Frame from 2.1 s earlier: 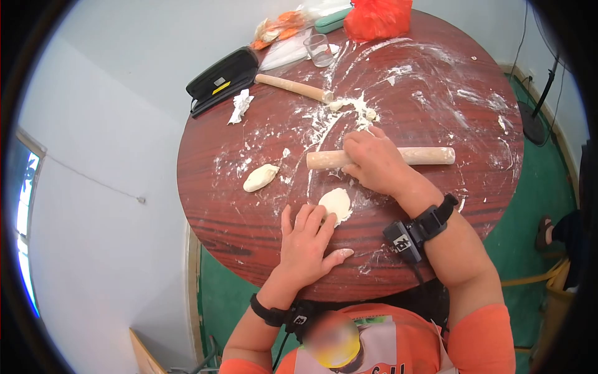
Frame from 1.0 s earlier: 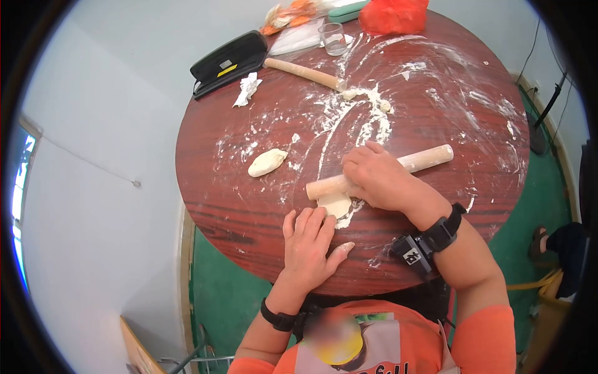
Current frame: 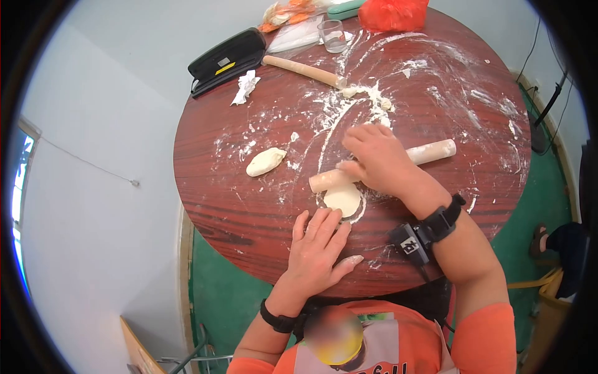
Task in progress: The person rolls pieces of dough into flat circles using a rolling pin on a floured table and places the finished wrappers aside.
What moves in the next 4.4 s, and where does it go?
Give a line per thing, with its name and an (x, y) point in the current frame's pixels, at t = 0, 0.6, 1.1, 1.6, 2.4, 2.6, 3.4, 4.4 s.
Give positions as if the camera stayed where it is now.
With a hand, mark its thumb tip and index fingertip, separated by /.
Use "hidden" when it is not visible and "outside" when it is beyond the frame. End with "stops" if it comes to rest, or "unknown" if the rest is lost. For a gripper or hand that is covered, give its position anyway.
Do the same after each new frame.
thick wooden rolling pin: (383, 165) (383, 178) (384, 168) (398, 169) (400, 177) (396, 169) (394, 183) (405, 179)
flat round dough wrapper: (342, 199) (341, 209) (341, 205) (340, 197) (349, 210) (344, 202) (338, 218) (338, 209)
left hand: (355, 258)/(347, 226) (353, 255)/(342, 226) (354, 258)/(346, 225) (354, 262)/(349, 233) (344, 250)/(338, 229) (345, 250)/(337, 227) (336, 245)/(328, 223) (357, 258)/(350, 232)
right hand: (345, 163)/(349, 139) (349, 201)/(340, 180) (348, 187)/(351, 172) (356, 181)/(346, 155) (361, 194)/(360, 184) (354, 184)/(354, 177) (357, 200)/(357, 187) (367, 183)/(371, 170)

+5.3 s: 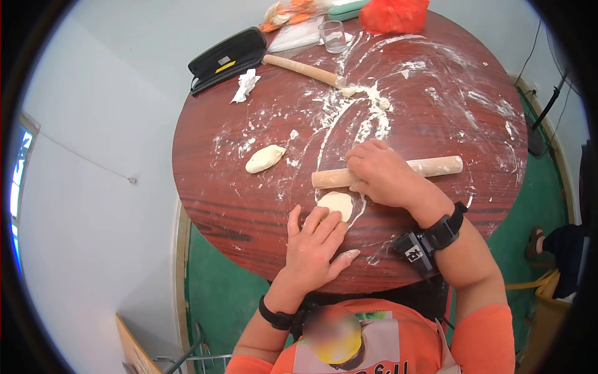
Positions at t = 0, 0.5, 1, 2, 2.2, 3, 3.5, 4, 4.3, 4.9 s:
thick wooden rolling pin: (388, 172) (382, 171) (384, 163) (375, 164) (375, 164) (380, 167) (378, 176) (376, 176) (370, 176) (386, 163)
flat round dough wrapper: (335, 209) (333, 208) (333, 213) (333, 216) (337, 218) (443, 150) (480, 121) stops
small piece of dough: (384, 103) (384, 103) (384, 103) (384, 103) (384, 103) (384, 103) (363, 121) (339, 142) (322, 157) (293, 154)
left hand: (354, 252)/(344, 228) (328, 242)/(322, 224) (339, 245)/(331, 226) (313, 230)/(311, 208) (300, 213)/(295, 184) (343, 191)/(342, 171) (345, 197)/(345, 179) (344, 193)/(341, 172) (319, 165)/(319, 151) (292, 154)/(294, 149)
right hand: (355, 186)/(355, 173) (333, 179)/(332, 146) (359, 180)/(355, 163) (344, 215)/(337, 194) (358, 259)/(348, 221) (459, 131)/(463, 119) (386, 103)/(383, 103) (372, 120)/(371, 118) (324, 154)/(322, 153) (343, 181)/(341, 166)

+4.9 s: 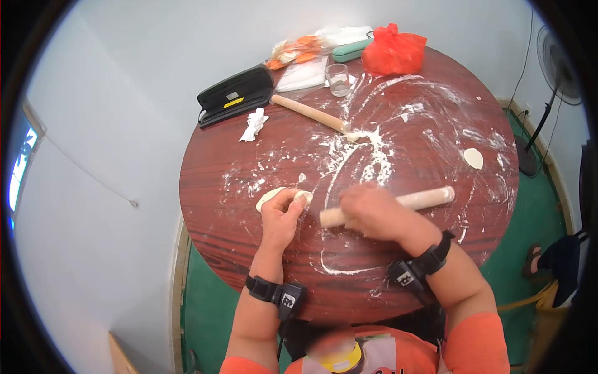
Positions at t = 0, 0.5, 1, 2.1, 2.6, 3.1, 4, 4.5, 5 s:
thick wooden rolling pin: (388, 207) (413, 196) (396, 208) (393, 209) (414, 194) (421, 192) (430, 189) (408, 222) (391, 215)
small piece of dough: (304, 197) (353, 227) (348, 221) (346, 228) (349, 224) (352, 225) (372, 195) (356, 224) (349, 228)
left hand: (303, 198)/(304, 193) (341, 223)/(340, 210) (322, 210)/(316, 195) (316, 206)/(311, 193) (340, 225)/(338, 211) (344, 222)/(343, 216) (360, 229)/(368, 204) (320, 232)/(320, 217) (309, 230)/(308, 214)
right hand: (348, 223)/(347, 209) (376, 204)/(380, 194) (347, 207)/(346, 177) (347, 218)/(348, 190) (383, 196)/(384, 185) (385, 190)/(390, 181) (390, 183)/(394, 173) (368, 226)/(368, 210) (356, 190)/(350, 156)

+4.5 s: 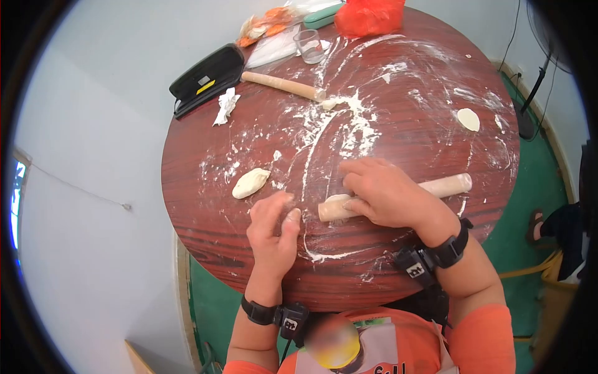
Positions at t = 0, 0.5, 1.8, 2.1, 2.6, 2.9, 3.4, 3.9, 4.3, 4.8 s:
thick wooden rolling pin: (396, 197) (381, 190) (383, 165) (384, 159) (373, 175) (372, 192) (366, 168) (375, 160) (369, 187) (361, 179)
small piece of dough: (337, 203) (326, 207) (332, 185) (336, 195) (332, 197) (331, 196) (327, 195) (330, 200) (327, 201) (321, 200)
left hand: (297, 216)/(294, 199) (284, 216)/(279, 198) (336, 231)/(337, 206) (331, 233)/(329, 222) (286, 213)/(285, 201) (286, 213)/(284, 199) (313, 220)/(309, 202) (329, 233)/(327, 212) (280, 210)/(277, 194) (287, 210)/(283, 194)
right hand: (351, 204)/(350, 185) (335, 164)/(323, 126) (355, 174)/(353, 159) (357, 166)/(362, 154) (322, 164)/(319, 130) (324, 204)/(318, 160) (341, 182)/(345, 169) (356, 169)/(358, 156) (333, 199)/(315, 165) (316, 175)/(311, 136)

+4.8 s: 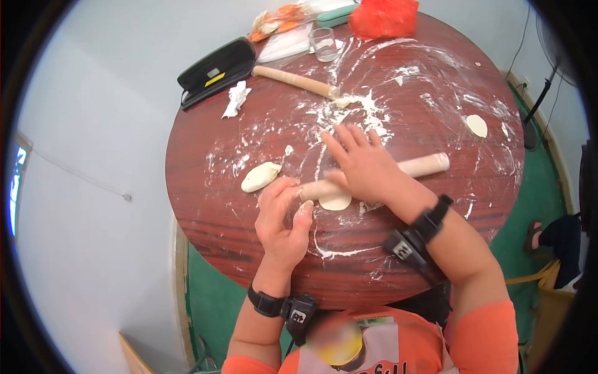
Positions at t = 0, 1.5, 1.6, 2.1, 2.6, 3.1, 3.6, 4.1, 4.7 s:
thick wooden rolling pin: (374, 178) (372, 177) (370, 173) (367, 170) (379, 161) (389, 158) (388, 161) (388, 165) (377, 180)
small piece of dough: (335, 196) (333, 203) (332, 201) (329, 200) (330, 193) (342, 201) (337, 212) (335, 213) (322, 208)
left hand: (302, 205)/(300, 188) (297, 209)/(293, 197) (294, 207)/(290, 195) (287, 205)/(286, 189) (302, 205)/(302, 189) (325, 220)/(325, 204) (328, 228)/(331, 213) (332, 234)/(334, 220) (294, 207)/(294, 195)
right hand: (329, 172)/(327, 132) (318, 178)/(312, 141) (314, 175)/(311, 137) (312, 159)/(313, 122) (355, 173)/(357, 161) (364, 167)/(368, 154) (363, 170)/(367, 158) (363, 172)/(368, 160) (331, 182)/(320, 153)

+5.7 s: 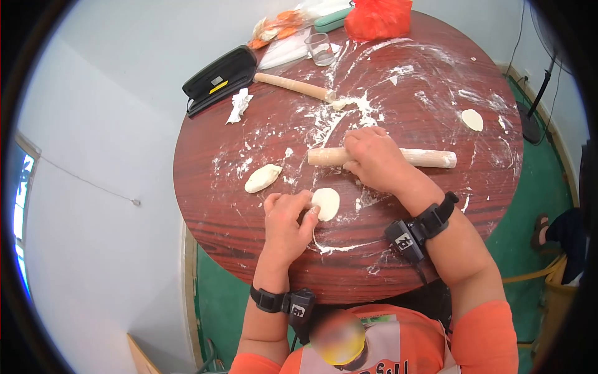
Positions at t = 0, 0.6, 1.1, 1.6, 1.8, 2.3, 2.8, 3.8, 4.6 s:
thick wooden rolling pin: (382, 158) (379, 174) (378, 162) (385, 158) (384, 157) (380, 184) (377, 162) (385, 176) (387, 172)
small piece of dough: (325, 204) (332, 203) (333, 201) (346, 204) (345, 205) (334, 206) (334, 203) (347, 207) (346, 203)
left hand: (314, 211)/(312, 195) (294, 203)/(292, 190) (307, 206)/(306, 192) (329, 225)/(332, 210) (331, 226)/(336, 208) (300, 206)/(298, 196) (305, 206)/(302, 194) (303, 213)/(305, 201) (324, 222)/(325, 208)
right hand: (348, 165)/(350, 152) (332, 160)/(331, 127) (349, 177)/(340, 154) (357, 170)/(352, 161) (356, 169)/(351, 161) (337, 194)/(326, 172) (340, 166)/(343, 139) (336, 186)/(328, 163) (355, 189)/(356, 178)

